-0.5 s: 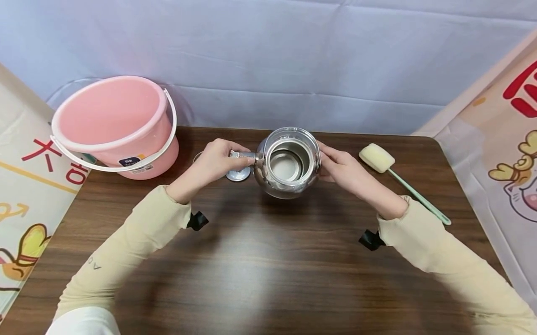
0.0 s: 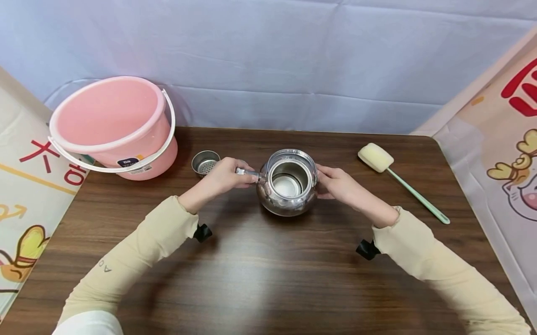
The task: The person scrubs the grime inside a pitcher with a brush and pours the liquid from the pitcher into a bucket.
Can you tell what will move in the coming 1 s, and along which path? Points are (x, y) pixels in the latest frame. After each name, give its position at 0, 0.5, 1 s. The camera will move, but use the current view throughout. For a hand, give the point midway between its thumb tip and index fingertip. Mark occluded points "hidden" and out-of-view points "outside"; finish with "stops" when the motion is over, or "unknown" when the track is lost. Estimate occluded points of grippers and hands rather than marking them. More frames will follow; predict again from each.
stainless steel pitcher: (287, 184) (287, 193) (284, 199)
left hand: (262, 176) (263, 187) (261, 192)
right hand: (320, 167) (316, 178) (313, 184)

